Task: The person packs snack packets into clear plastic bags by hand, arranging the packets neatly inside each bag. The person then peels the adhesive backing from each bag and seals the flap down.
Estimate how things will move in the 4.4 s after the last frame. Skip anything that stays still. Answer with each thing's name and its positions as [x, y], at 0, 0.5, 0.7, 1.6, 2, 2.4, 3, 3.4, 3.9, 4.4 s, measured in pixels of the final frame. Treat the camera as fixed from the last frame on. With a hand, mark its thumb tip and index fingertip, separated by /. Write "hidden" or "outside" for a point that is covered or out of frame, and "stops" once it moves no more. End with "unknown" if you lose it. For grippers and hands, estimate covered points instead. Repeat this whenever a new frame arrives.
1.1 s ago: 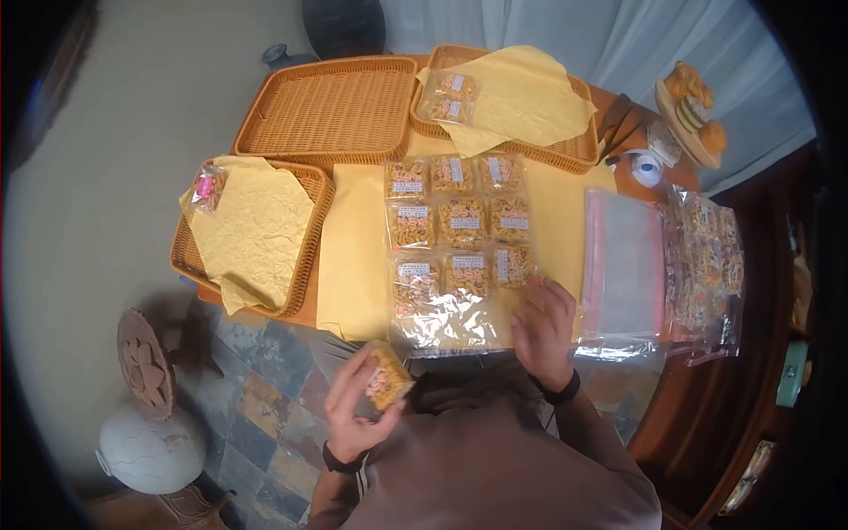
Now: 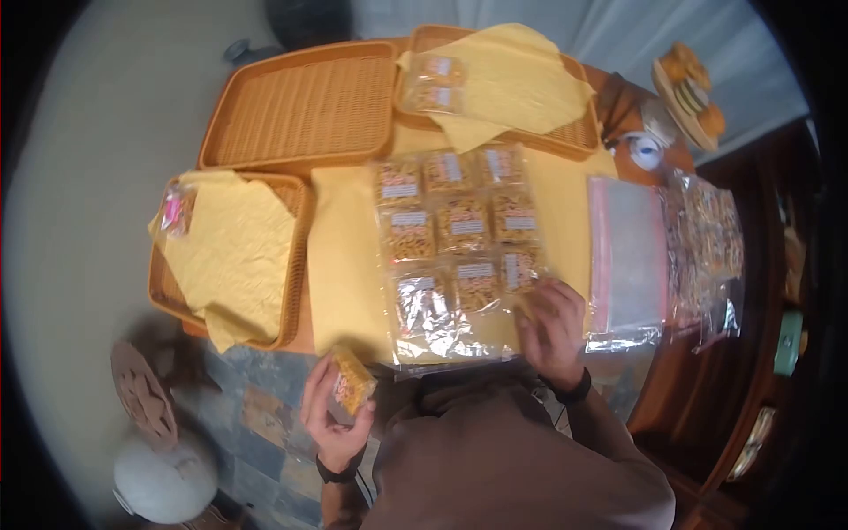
clear-wrapped yellow snack packet: [351, 380] [403, 369] [420, 377] [521, 373] [499, 330] [475, 275] [469, 258] [463, 240] [474, 229] [468, 217]
left hand: [375, 400]/[341, 365] [413, 390]/[377, 351] [427, 396]/[388, 354] [504, 397]/[523, 365] [486, 350]/[511, 317] [466, 304]/[461, 265] [464, 288]/[440, 253] [459, 279]/[441, 267] [489, 299]/[441, 263] [513, 314]/[472, 255]
right hand: [528, 314]/[536, 303] [532, 322]/[540, 311] [537, 327]/[547, 314] [538, 329]/[544, 314] [533, 326]/[538, 313] stops

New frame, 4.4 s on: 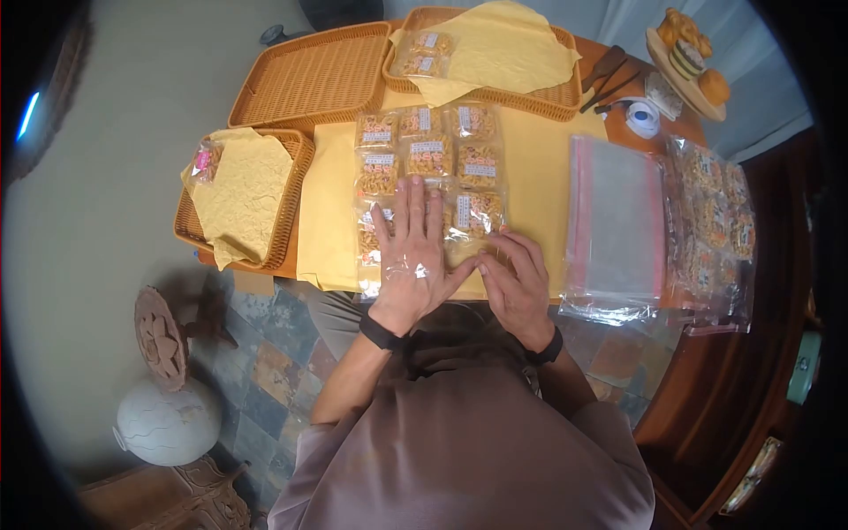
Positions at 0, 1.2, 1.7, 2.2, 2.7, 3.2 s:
clear-wrapped yellow snack packet: [423, 65] [437, 66] [426, 43] [419, 331] [465, 298] [435, 212]
left hand: [474, 257]/[431, 194] [441, 57]/[415, 49] [438, 45]/[405, 35] [410, 364]/[431, 285] [459, 328]/[471, 273] [428, 263]/[434, 221]

